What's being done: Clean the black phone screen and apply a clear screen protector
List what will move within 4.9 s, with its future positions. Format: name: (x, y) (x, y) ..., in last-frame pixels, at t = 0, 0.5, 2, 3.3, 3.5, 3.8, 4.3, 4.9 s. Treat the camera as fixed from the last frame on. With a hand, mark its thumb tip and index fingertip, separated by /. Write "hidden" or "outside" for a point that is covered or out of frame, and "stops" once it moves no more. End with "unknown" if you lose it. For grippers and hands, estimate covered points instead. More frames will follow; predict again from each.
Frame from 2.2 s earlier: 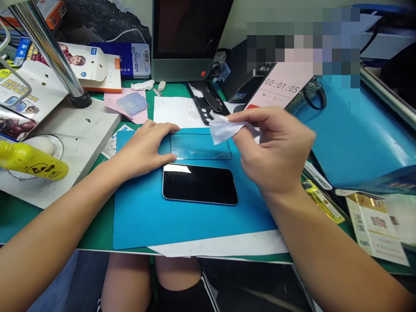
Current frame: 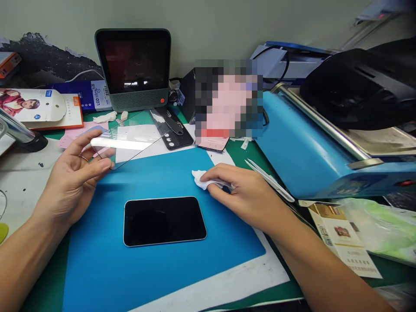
clear glass screen protector: (132, 146) (129, 145) (119, 133) (182, 180) (192, 182) (250, 224) (175, 207) (168, 220)
white cleaning wipe: (204, 179) (249, 188) stops
left hand: (119, 162)/(102, 129) (120, 164)/(107, 133) (109, 156)/(90, 128) (131, 203)/(133, 159) (133, 213)/(138, 165) (136, 223)/(147, 165) (155, 256)/(155, 178) (141, 239)/(134, 199)
right hand: (208, 181)/(200, 185) (202, 174)/(202, 198) (170, 167)/(161, 148) (183, 219)/(176, 130) (194, 234)/(180, 140) (207, 276)/(206, 168) (170, 220)/(168, 176) (168, 236)/(158, 190)

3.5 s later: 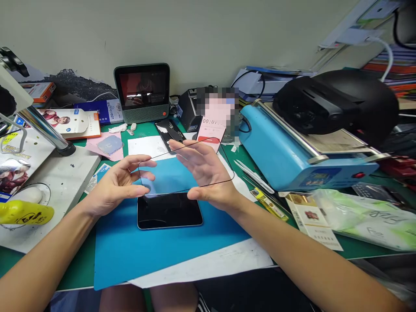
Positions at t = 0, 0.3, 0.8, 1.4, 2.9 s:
clear glass screen protector: (186, 170) (213, 185) (177, 192) (171, 203) (176, 213)
left hand: (148, 191)/(150, 161) (151, 196)/(156, 161) (163, 225)/(162, 171) (151, 218)/(145, 190) (151, 228)/(148, 198)
right hand: (186, 197)/(178, 144) (193, 220)/(190, 157) (173, 204)/(171, 171) (172, 216)/(164, 182) (194, 220)/(176, 199)

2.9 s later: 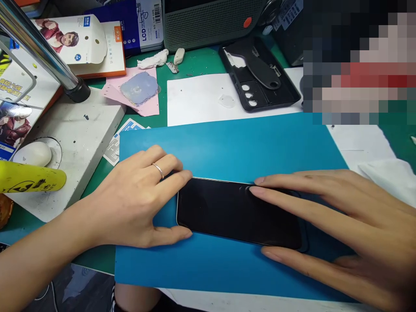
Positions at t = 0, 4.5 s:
left hand: (190, 224)/(189, 178) (183, 204)/(192, 169)

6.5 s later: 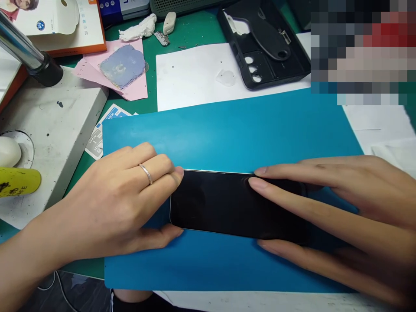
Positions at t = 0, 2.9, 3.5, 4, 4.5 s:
clear glass screen protector: (239, 206) (228, 200) (224, 200) (222, 200) (226, 201)
black smartphone: (239, 206) (239, 206) (239, 206) (229, 201) (227, 201)
right hand: (264, 222)/(245, 183) (304, 229)/(266, 166) outside/(330, 157) (299, 231)/(283, 177) (298, 225)/(279, 170)

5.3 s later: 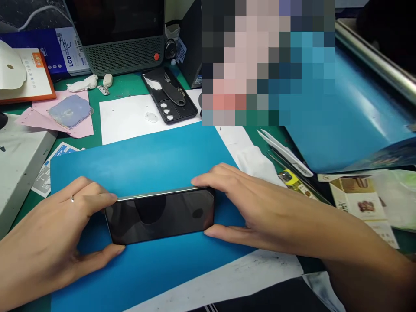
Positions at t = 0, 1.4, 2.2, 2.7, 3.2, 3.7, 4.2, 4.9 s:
white cleaning wipe: (256, 165) (198, 182) (195, 193) (168, 177) (145, 214) (149, 208) (125, 198) (107, 197)
black smartphone: (161, 216) (158, 211) (157, 210) (160, 208) (137, 215) (140, 219) (137, 223) (130, 233)
left hand: (115, 232)/(115, 207) (118, 243)/(122, 195) (127, 239)/(120, 197) (129, 246)/(123, 194) (130, 239)/(123, 197) (132, 242)/(124, 199) (133, 244)/(120, 200) (135, 243)/(117, 202)
right hand: (207, 221)/(190, 188) (209, 190)/(200, 192) (213, 192)/(211, 202) (185, 171)/(174, 178) (161, 233)/(152, 228) (154, 226)/(146, 218) (147, 219)/(132, 212) (116, 229)/(116, 224)

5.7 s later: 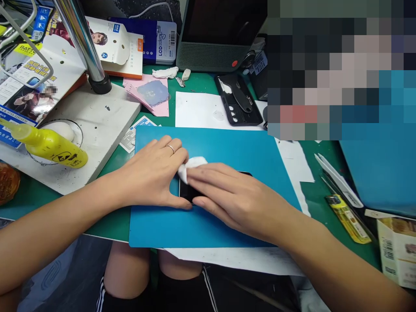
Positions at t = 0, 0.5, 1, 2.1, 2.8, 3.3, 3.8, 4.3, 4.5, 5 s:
white cleaning wipe: (191, 167) (189, 179) (193, 178) (196, 183) (237, 185) (233, 194) (231, 193) (223, 191) (204, 188) (242, 192)
black smartphone: (188, 192) (221, 175) (215, 187) (216, 189) (216, 186) (218, 184) (215, 184) (214, 182) (224, 177) (215, 184)
left hand: (191, 206)/(180, 168) (192, 224)/(182, 169) (190, 219)/(184, 169) (193, 219)/(185, 169) (196, 213)/(185, 168) (195, 214)/(185, 167) (193, 212)/(184, 168) (189, 206)/(184, 169) (189, 204)/(184, 169) (188, 202)/(182, 167)
right hand: (196, 198)/(188, 181) (200, 205)/(189, 198) (196, 201)/(189, 202) (198, 199)/(194, 204) (249, 197)/(236, 203) (239, 214)/(224, 211) (237, 211)/(224, 211) (226, 211)/(215, 209) (211, 212)/(201, 208) (242, 220)/(233, 206)

